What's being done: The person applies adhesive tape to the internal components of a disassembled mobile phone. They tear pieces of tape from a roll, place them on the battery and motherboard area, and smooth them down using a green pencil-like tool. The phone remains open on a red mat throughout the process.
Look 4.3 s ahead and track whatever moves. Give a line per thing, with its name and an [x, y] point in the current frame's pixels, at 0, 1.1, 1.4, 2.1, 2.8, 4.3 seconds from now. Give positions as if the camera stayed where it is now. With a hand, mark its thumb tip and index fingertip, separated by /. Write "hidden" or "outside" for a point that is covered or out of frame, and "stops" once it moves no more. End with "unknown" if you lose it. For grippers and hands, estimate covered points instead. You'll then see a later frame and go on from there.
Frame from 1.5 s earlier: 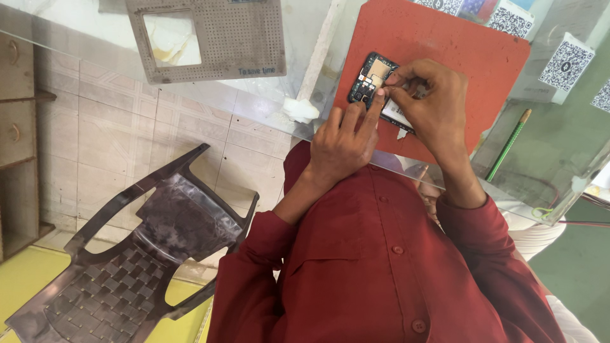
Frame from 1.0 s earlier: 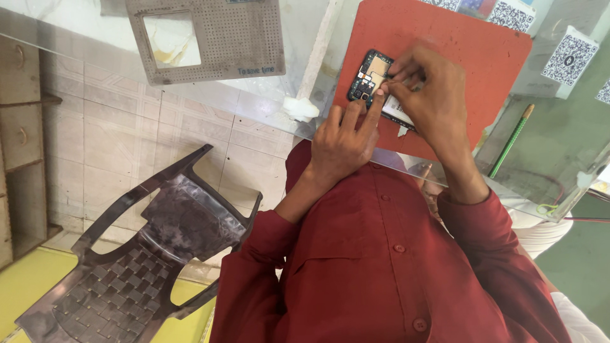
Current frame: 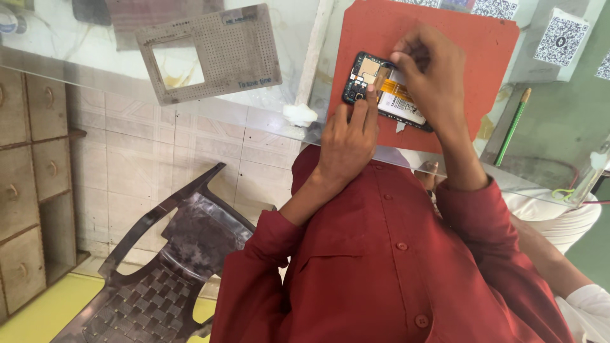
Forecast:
small brown strip of adhesive tape: [379, 79] [385, 80] [386, 82] [388, 93] [388, 99] [390, 108]
left hand: [369, 113]/[369, 83] [370, 116]/[378, 89] [368, 120]/[379, 86] [375, 127]/[381, 96] [374, 127]/[380, 103] [371, 125]/[381, 105]
right hand: [394, 53]/[401, 49] [407, 120]/[386, 90] [407, 109]/[390, 88] [401, 94]/[405, 88] [403, 98]/[403, 95] [394, 113]/[401, 110]

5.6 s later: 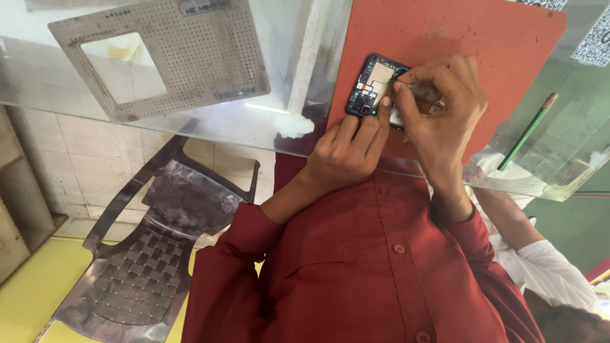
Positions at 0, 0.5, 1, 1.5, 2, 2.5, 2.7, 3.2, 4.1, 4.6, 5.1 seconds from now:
small brown strip of adhesive tape: [392, 88] [393, 83] [391, 79] [391, 68] [388, 69] [384, 74] [383, 72] [381, 73] [384, 82] [387, 90] [391, 142]
left hand: [370, 118]/[384, 94] [374, 111]/[381, 96] [370, 108]/[384, 81] [366, 110]/[379, 81] [339, 117]/[356, 94] [331, 89]/[369, 65] [334, 87]/[367, 61] [326, 79]/[353, 42] [342, 86]/[360, 46] [345, 90]/[363, 49] [381, 153]/[389, 131]
right hand: [400, 83]/[408, 87] [414, 61]/[431, 64] [409, 95]/[399, 68] [399, 103]/[391, 80] [396, 96]/[392, 74] [387, 90]/[392, 70] [391, 113]/[385, 85] [392, 64]/[398, 58] [390, 84]/[397, 82] [396, 88]/[401, 85] [389, 147]/[401, 144]

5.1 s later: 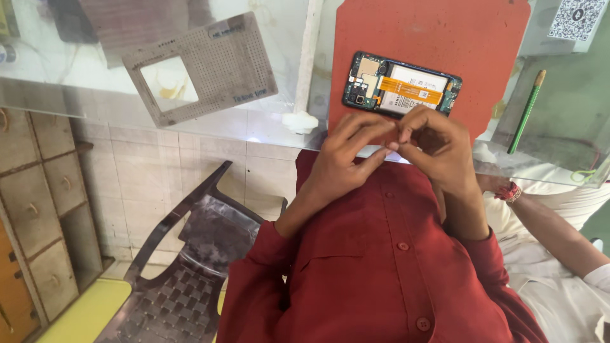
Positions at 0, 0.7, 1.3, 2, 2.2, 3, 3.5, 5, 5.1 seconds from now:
small brown strip of adhesive tape: [396, 139] [410, 153] [445, 134] [501, 113] [499, 112] [490, 114] stops
green pencil-like craft knife: [527, 111] [527, 111] [527, 111] [575, 139] [588, 170] [543, 178] [522, 169] [517, 183] [527, 179]
left hand: [387, 150]/[389, 126] [405, 153]/[404, 148] [434, 134]/[434, 129] [499, 109]/[493, 103] [502, 109]/[494, 104] [482, 108]/[474, 107] [482, 109]/[473, 109] [490, 109]/[475, 109] [490, 109]/[476, 109]
right hand: [395, 145]/[404, 139] [410, 161]/[417, 152] [468, 136]/[475, 136] [542, 142]/[550, 135] [546, 170]/[549, 153] [486, 156]/[502, 142] [471, 152]/[487, 138] [479, 162]/[496, 150] [483, 156]/[502, 145]

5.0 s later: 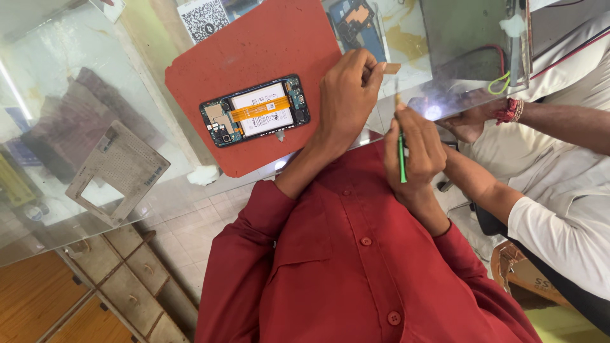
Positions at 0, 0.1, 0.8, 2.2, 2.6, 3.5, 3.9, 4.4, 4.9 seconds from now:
small brown strip of adhesive tape: [391, 69] [392, 68] [391, 67] [273, 128] [273, 111] [269, 85] [266, 89] stops
green pencil-like craft knife: [400, 139] [406, 131] [412, 101] [354, 77] [317, 99] stops
left hand: [384, 64]/[371, 71] [384, 64]/[372, 70] [384, 64]/[377, 68] [262, 139]/[272, 132] [270, 136]/[275, 117] [257, 125]/[249, 102] [257, 123]/[261, 96] [267, 122]/[266, 98] [267, 121]/[266, 97]
right hand: [398, 119]/[403, 102] [397, 113]/[406, 95] [393, 88]/[400, 68] [376, 53]/[359, 37] [272, 100]/[270, 95] [271, 80]/[270, 72] [276, 76]/[272, 69] [275, 77]/[272, 70] [273, 79]/[270, 74]

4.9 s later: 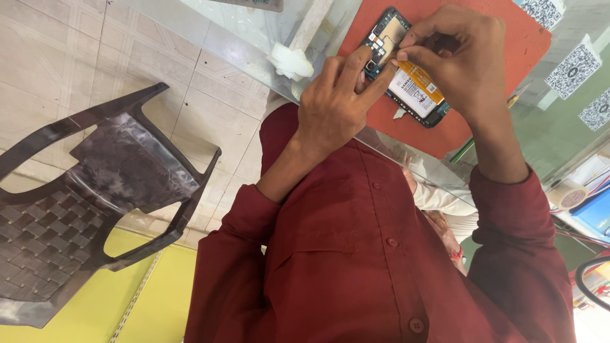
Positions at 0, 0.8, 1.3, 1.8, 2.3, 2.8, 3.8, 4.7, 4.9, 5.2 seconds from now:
left hand: [359, 74]/[394, 60] [362, 75]/[386, 59] [362, 75]/[388, 60] [358, 76]/[390, 55] [361, 80]/[387, 68] [373, 80]/[391, 64] [369, 82]/[392, 56] [369, 83]/[393, 55] [365, 85]/[389, 61] [353, 72]/[374, 57]
right hand: [407, 51]/[414, 47] [402, 40]/[429, 19] [442, 54]/[423, 44] [415, 71]/[400, 51] [417, 75]/[399, 56] [427, 60]/[408, 57] [413, 45]/[428, 45] [416, 42]/[430, 43] [424, 34]/[429, 30] [414, 72]/[404, 56]

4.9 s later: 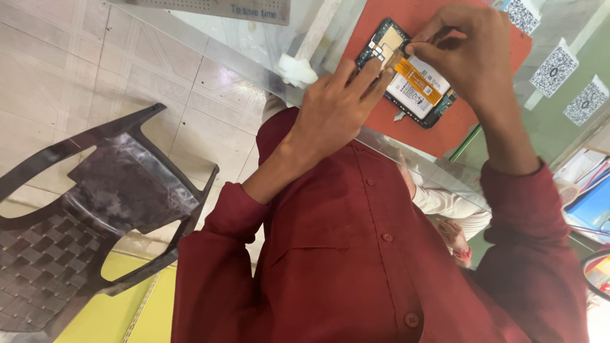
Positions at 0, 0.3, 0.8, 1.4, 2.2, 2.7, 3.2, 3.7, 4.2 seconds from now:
small brown strip of adhesive tape: [394, 58] [391, 62] [392, 62] [389, 61] [391, 57] [389, 59] [388, 63] [389, 74] [385, 80]
left hand: [364, 92]/[385, 69] [352, 81]/[371, 65] [358, 86]/[384, 70] [363, 83]/[381, 67] [357, 77]/[387, 48] [358, 82]/[383, 56] [358, 84]/[383, 60] [362, 97]/[380, 83] [365, 99]/[382, 86]
right hand: [416, 44]/[420, 39] [409, 77]/[399, 63] [418, 80]/[400, 64] [407, 76]/[392, 62] [423, 67]/[410, 49] [418, 68]/[394, 58] [420, 77]/[397, 63] [409, 98]/[390, 75] [405, 91]/[389, 78]

